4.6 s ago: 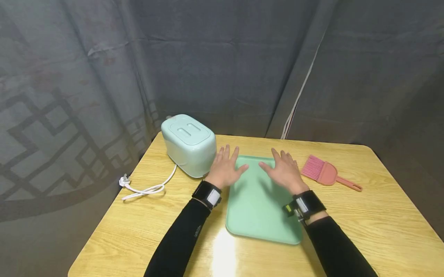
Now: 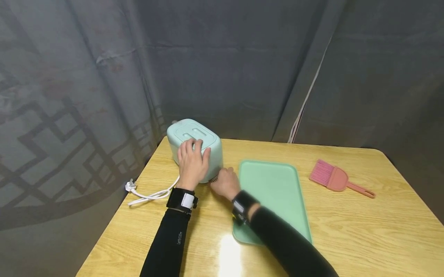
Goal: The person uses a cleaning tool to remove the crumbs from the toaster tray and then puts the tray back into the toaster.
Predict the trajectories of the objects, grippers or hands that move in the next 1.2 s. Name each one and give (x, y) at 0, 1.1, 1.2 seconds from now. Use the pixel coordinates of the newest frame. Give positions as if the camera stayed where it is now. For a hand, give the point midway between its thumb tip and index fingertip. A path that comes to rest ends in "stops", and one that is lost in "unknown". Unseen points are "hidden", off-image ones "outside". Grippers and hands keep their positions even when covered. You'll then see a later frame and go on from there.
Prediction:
right hand: (217, 185) (225, 196) (226, 197)

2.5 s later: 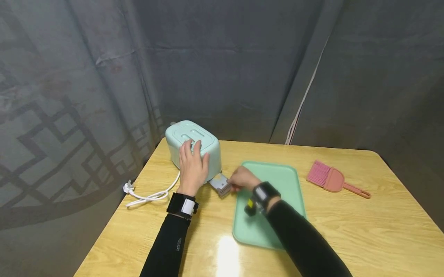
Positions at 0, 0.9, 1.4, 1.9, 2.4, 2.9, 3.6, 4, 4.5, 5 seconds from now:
gray metal crumb tray: (219, 183) (220, 183) (221, 185) (221, 186) (223, 187) (225, 189) (240, 185) (247, 176) (250, 170) (255, 168)
left hand: (204, 149) (223, 196) (226, 198) (228, 202) (229, 206) (233, 209) (245, 211) (245, 197) (246, 187) (247, 180)
right hand: (231, 185) (233, 186) (235, 187) (236, 190) (238, 193) (243, 197) (259, 200) (261, 194) (263, 186) (260, 186)

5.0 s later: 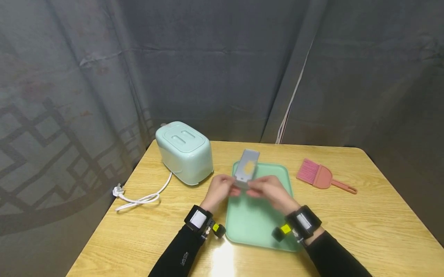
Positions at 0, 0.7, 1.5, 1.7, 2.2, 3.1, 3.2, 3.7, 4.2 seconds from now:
pink hand brush: (323, 177) (323, 177) (323, 177) (324, 178) (324, 178) (321, 174) (320, 173) (315, 163) (286, 150)
left hand: (238, 180) (231, 172) (220, 169) (220, 169) (222, 169) (222, 169) (222, 169) (223, 169) (225, 168)
right hand: (251, 186) (247, 185) (334, 181) (340, 189) (342, 188) (337, 163) (334, 166) (328, 155) (297, 139)

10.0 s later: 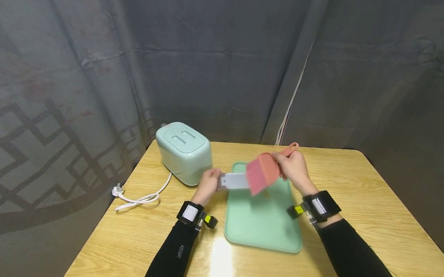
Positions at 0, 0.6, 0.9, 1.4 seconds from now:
pink hand brush: (268, 168) (282, 168) (286, 166) (261, 166)
right hand: (279, 160) (293, 158) (297, 156) (272, 155)

